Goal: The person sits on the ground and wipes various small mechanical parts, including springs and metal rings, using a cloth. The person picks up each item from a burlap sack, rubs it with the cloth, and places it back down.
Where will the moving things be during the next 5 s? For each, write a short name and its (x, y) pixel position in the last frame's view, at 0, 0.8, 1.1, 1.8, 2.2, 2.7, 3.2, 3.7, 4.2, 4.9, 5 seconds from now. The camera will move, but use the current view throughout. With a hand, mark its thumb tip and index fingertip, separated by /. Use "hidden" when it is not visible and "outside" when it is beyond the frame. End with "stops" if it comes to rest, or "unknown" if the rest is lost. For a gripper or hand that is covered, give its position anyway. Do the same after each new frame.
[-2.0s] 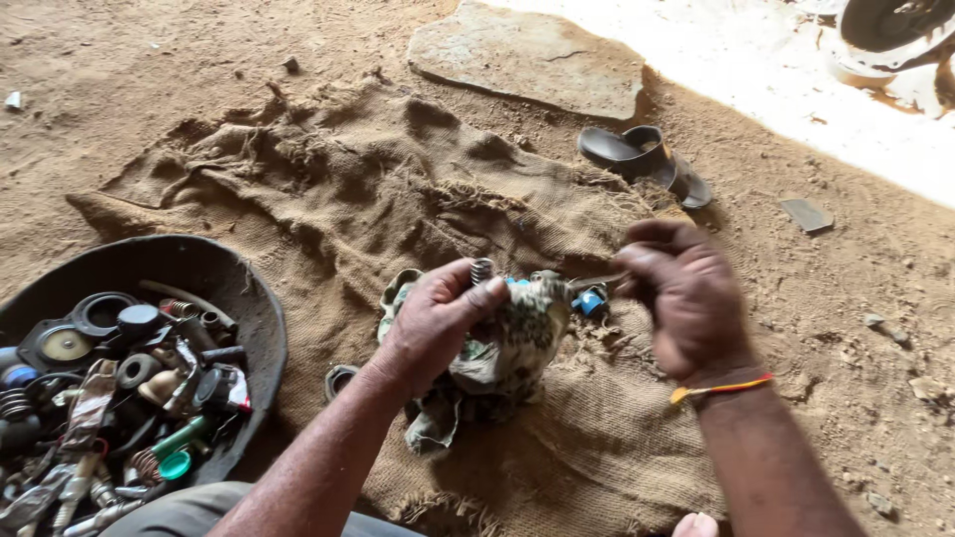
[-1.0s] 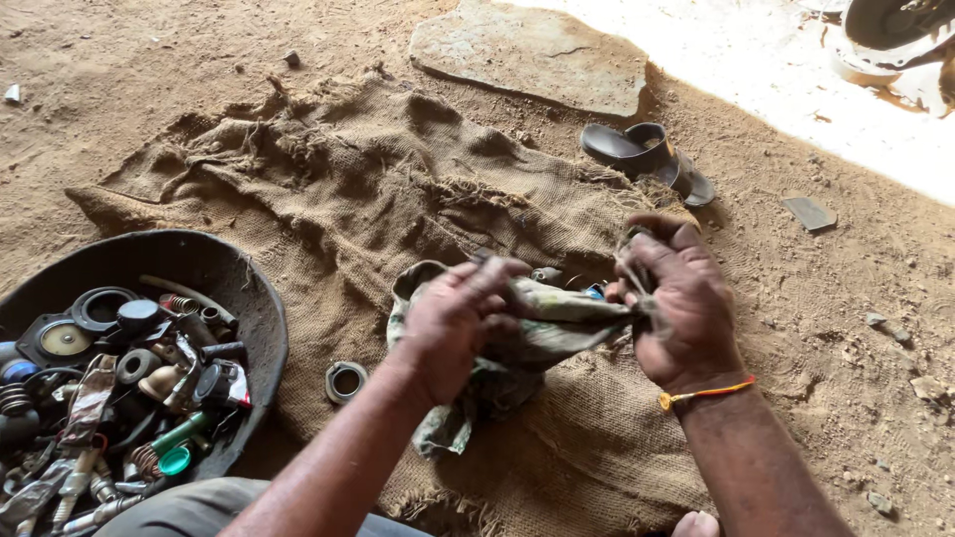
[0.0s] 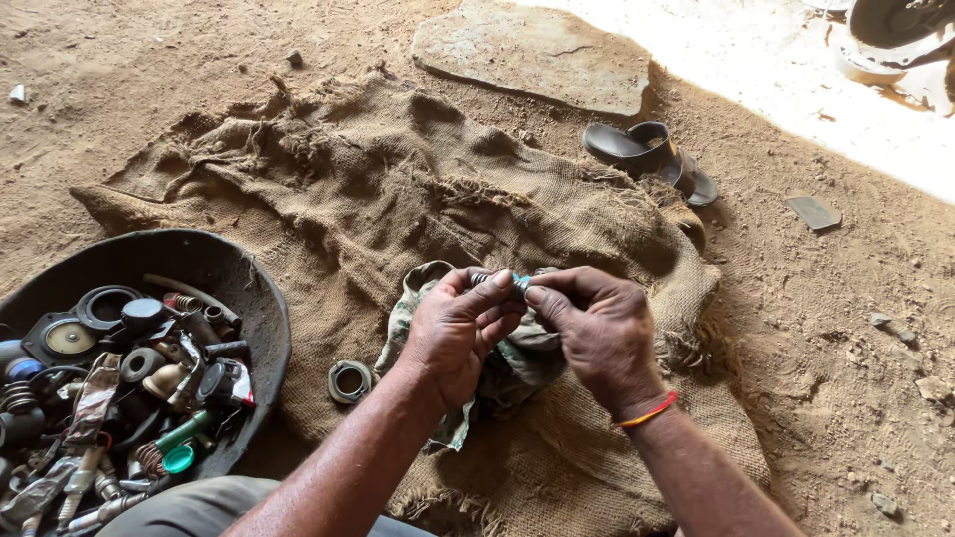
camouflage cloth rag: (500, 358) (474, 364) (494, 355) (468, 346) (468, 349) (465, 356) (474, 349) (468, 356) (460, 349) (452, 369) (424, 341)
metal coil spring: (485, 279) (476, 268) (446, 252) (432, 246) (434, 247) (439, 254) (444, 261) (487, 278) (412, 249) hidden hidden
thin metal pin: hidden hidden hidden (582, 264) (493, 290) (492, 290) (491, 290) hidden hidden hidden hidden
left hand: (496, 272)/(494, 277) (478, 272)/(483, 275) (454, 255)/(455, 259) (439, 247)/(443, 248) (444, 248)/(447, 251) (486, 277)/(491, 288) (450, 254)/(460, 257) (498, 281)/(509, 290) (392, 232)/(408, 228) (422, 220)/(440, 228) (343, 206)/(361, 211)
right hand: (534, 294)/(528, 287) (498, 335)/(507, 282) (580, 296)/(572, 282) (578, 294)/(578, 284) (513, 301)/(500, 294) (512, 304)/(513, 301) (515, 302)/(507, 302) (521, 308)/(520, 309) (553, 371)/(555, 368) (486, 308)/(461, 346) (458, 357)/(439, 395)

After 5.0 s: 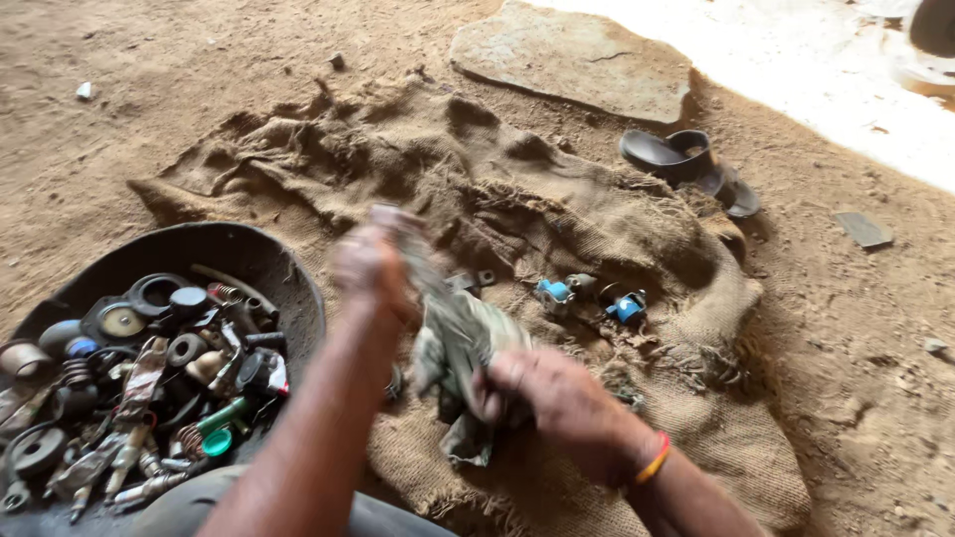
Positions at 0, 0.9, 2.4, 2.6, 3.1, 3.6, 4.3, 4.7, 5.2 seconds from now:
camouflage cloth rag: (466, 343) (480, 401) (569, 386) (514, 384) (524, 400) (538, 457) (538, 457) (538, 457) (517, 436)
metal coil spring: hidden hidden (668, 272) (589, 307) (885, 255) (585, 305) (563, 306) (558, 304) (516, 279)
left hand: (386, 206)/(404, 212) (467, 255)/(486, 272) (564, 407)/(540, 295) (606, 365)/(574, 323) (589, 519)/(580, 470) (589, 372)/(570, 250) (576, 348)/(556, 278) (576, 348)/(562, 259) (538, 308)/(501, 248)
right hand: (498, 360)/(476, 397) (504, 329)/(480, 356) (699, 250)/(658, 262) (616, 276)/(583, 290) (948, 242)/(877, 231) (609, 280)/(578, 268) (565, 303)/(568, 274) (579, 288)/(560, 261) (531, 384)/(547, 374)

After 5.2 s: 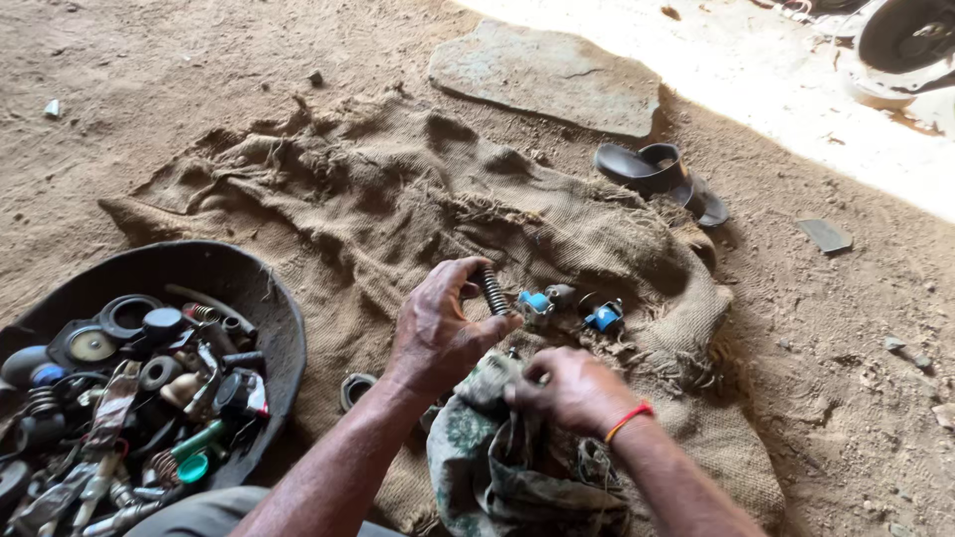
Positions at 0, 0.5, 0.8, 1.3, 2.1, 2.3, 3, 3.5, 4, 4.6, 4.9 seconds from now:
camouflage cloth rag: (500, 447) (527, 404) (523, 420) (530, 431) (538, 413) (540, 407) (541, 409) (546, 404) (525, 402) (529, 408) (529, 420)
metal coil spring: (494, 292) (509, 302) (518, 309) (536, 320) (535, 319) hidden hidden hidden (507, 277) (521, 295) (529, 305)
left hand: (516, 320)/(479, 263) (514, 337)/(507, 290) (528, 354)/(519, 312) (544, 355)/(534, 286) (550, 354)/(542, 279) (547, 350)/(541, 275) (534, 350)/(531, 293) (533, 346)/(533, 280) (532, 317)/(499, 253) (525, 338)/(520, 275) (531, 336)/(525, 266)
right hand: (512, 395)/(529, 385) (537, 320)/(528, 324) (521, 323)/(534, 302) (550, 313)/(522, 317) (556, 294)/(538, 283) (555, 296)/(557, 285) (531, 312)/(534, 306) (536, 303)/(546, 287) (585, 301)/(563, 302) (539, 309)/(529, 296) (544, 300)/(529, 306)

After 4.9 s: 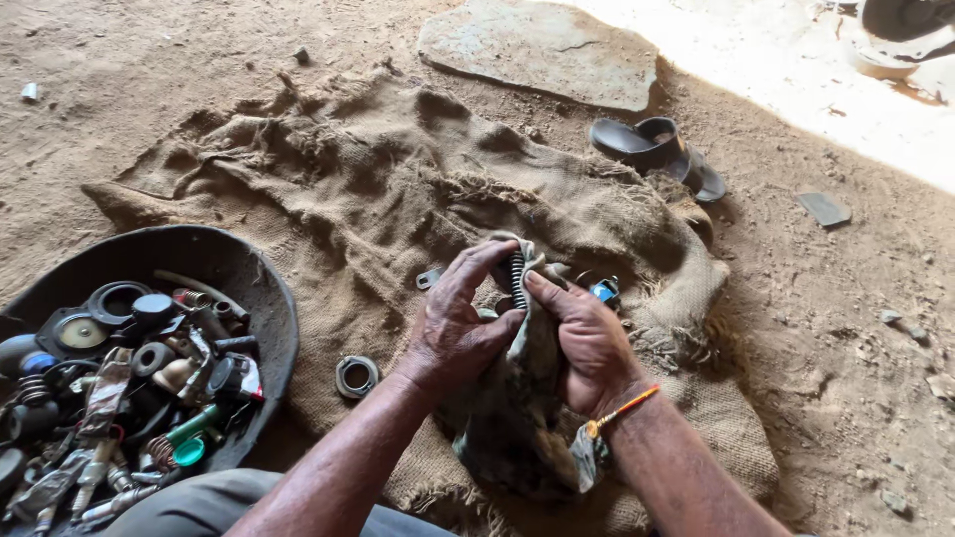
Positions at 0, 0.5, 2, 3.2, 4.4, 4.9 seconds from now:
camouflage cloth rag: (519, 395) (527, 400) (528, 375) (522, 384) (513, 389) (520, 391)
metal coil spring: (518, 279) hidden (522, 285) (481, 278) (499, 274) (471, 269)
left hand: (521, 311)/(513, 239) (511, 307)/(497, 262) (532, 303)/(535, 255) (454, 257)/(463, 295) (501, 279)/(493, 260) (490, 267)/(493, 255)
right hand: (533, 274)/(519, 281) (515, 291)/(524, 296) (551, 266)/(535, 260) (570, 260)/(549, 265) (522, 287)/(516, 268) (557, 287)/(547, 284)

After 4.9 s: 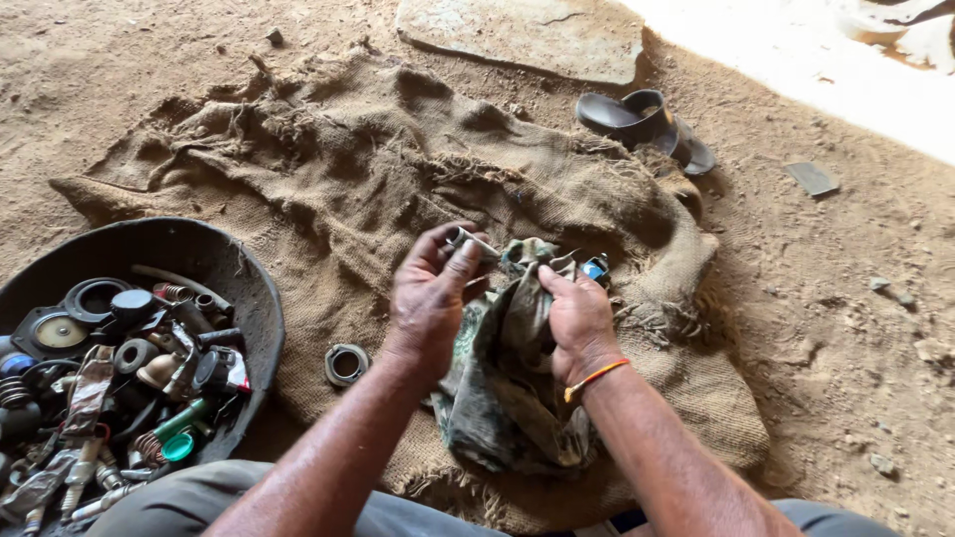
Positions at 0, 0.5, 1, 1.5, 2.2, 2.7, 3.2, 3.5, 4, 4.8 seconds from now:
camouflage cloth rag: (510, 373) (510, 416) (513, 414) (506, 387) (493, 397) (500, 404) (503, 389) (503, 387) (509, 394) (497, 411)
metal coil spring: (455, 251) hidden hidden hidden hidden (526, 308) (475, 279) (463, 282) hidden hidden
left hand: (474, 248)/(477, 235) (506, 357)/(515, 331) (517, 364)/(525, 340) (499, 283)/(493, 305) (497, 293)/(503, 298) (508, 291)/(523, 283) (453, 260)/(473, 240) (441, 260)/(468, 247) (495, 286)/(504, 296) (491, 304)/(487, 276)
right hand: (544, 267)/(535, 264) (529, 346)/(521, 325) (537, 355)/(528, 325) (536, 322)/(546, 304) (515, 313)/(516, 314) (539, 332)/(542, 337) (547, 337)/(551, 321) (545, 320)/(536, 308) (557, 298)/(550, 296) (499, 336)/(491, 332)

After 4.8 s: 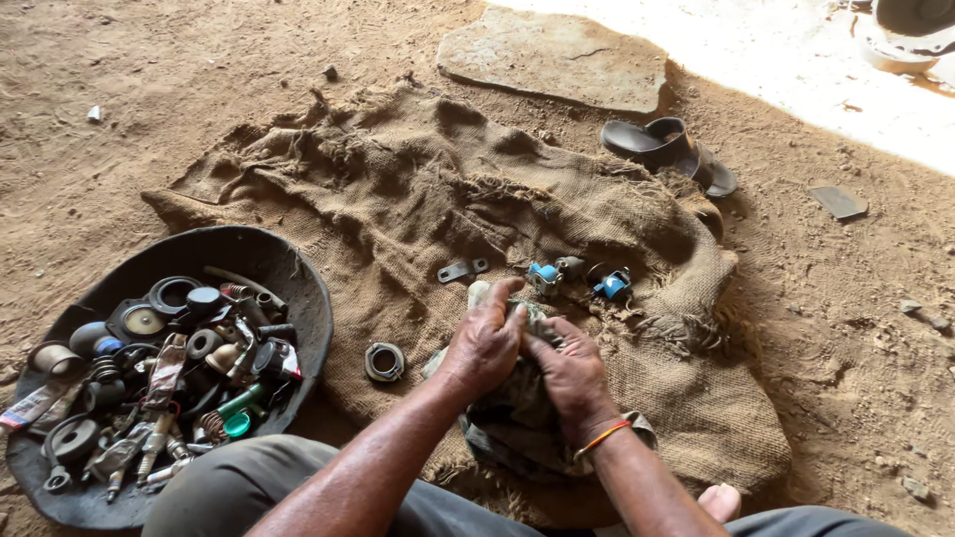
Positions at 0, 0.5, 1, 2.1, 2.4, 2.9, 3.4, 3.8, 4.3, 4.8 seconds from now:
camouflage cloth rag: (522, 403) (507, 378) (500, 380) (523, 402) (524, 394) (538, 395) (523, 410) (535, 397) (529, 398) (539, 378)
metal ring nut: (384, 361) (384, 361) hidden hidden hidden (492, 293) (487, 293) (482, 293) (491, 296) (501, 300)
left hand: (519, 305)/(515, 281) (459, 274)/(466, 272) (412, 339)/(392, 307) (502, 296)/(520, 326) (507, 301)/(515, 320) (473, 270)/(501, 286) (492, 291)/(509, 312) (461, 270)/(500, 285) (508, 283)/(525, 309) (483, 266)/(508, 291)
right hand: (525, 333)/(518, 330) (545, 332)/(538, 341) (500, 376)/(521, 336) (524, 342)/(509, 329) (525, 312)/(531, 312) (556, 338)/(556, 319) (495, 351)/(494, 343) (542, 313)/(547, 318) (515, 321)/(516, 316) (574, 294)/(559, 273)

